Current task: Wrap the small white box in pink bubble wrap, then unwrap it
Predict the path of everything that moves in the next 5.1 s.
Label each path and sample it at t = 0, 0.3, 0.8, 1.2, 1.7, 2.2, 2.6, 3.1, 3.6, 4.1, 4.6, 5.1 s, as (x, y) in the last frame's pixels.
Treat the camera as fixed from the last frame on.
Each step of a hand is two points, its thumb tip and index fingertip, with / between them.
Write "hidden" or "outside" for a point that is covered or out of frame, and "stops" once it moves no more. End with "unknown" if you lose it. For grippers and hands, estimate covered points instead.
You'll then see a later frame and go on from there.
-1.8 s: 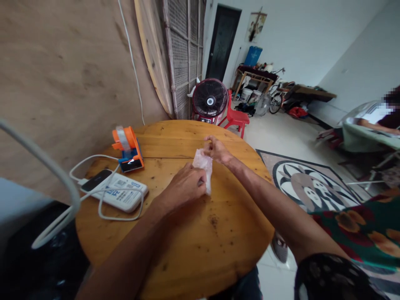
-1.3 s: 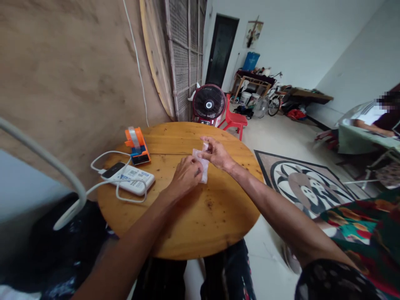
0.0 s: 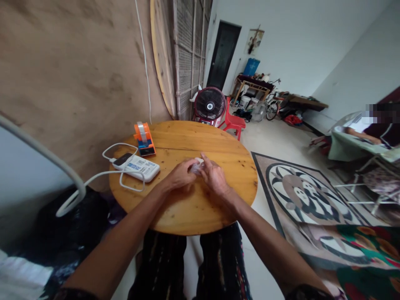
left hand: (194, 174)/(202, 166) (195, 177)/(201, 158) (202, 174)/(206, 166) (200, 171)/(201, 170) (201, 165)/(203, 161) (203, 163)/(199, 156) (202, 162)/(198, 154) (201, 164)/(198, 154) (203, 165)/(200, 155) stops
right hand: (201, 170)/(200, 151) (203, 176)/(199, 158) (205, 178)/(201, 160) (202, 177)/(205, 154) (205, 164)/(206, 153) (204, 162)/(207, 150) (208, 157)/(208, 149) (205, 158)/(208, 146) (208, 157)/(209, 147) (208, 156)/(208, 149) (205, 158)/(206, 153) (204, 161)/(204, 156)

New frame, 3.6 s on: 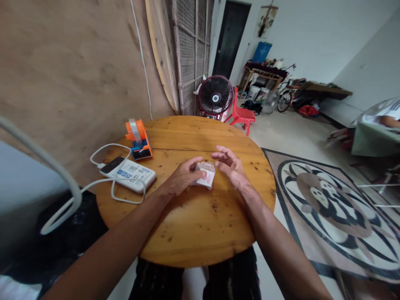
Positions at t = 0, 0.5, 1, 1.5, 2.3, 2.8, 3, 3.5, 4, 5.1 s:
left hand: (208, 173)/(204, 158) (208, 174)/(205, 159) (207, 173)/(205, 160) (206, 172)/(205, 162) (203, 166)/(203, 163) (202, 164)/(201, 161) (201, 163)/(202, 162) (203, 178)/(202, 157) (202, 176)/(202, 161) (198, 178)/(196, 153)
right hand: (213, 162)/(215, 148) (214, 160)/(214, 151) (210, 164)/(212, 156) (209, 167)/(208, 161) (215, 170)/(208, 158) (203, 180)/(206, 154) (204, 179)/(207, 156) (206, 184)/(208, 156) (205, 179)/(207, 159) (217, 180)/(218, 152)

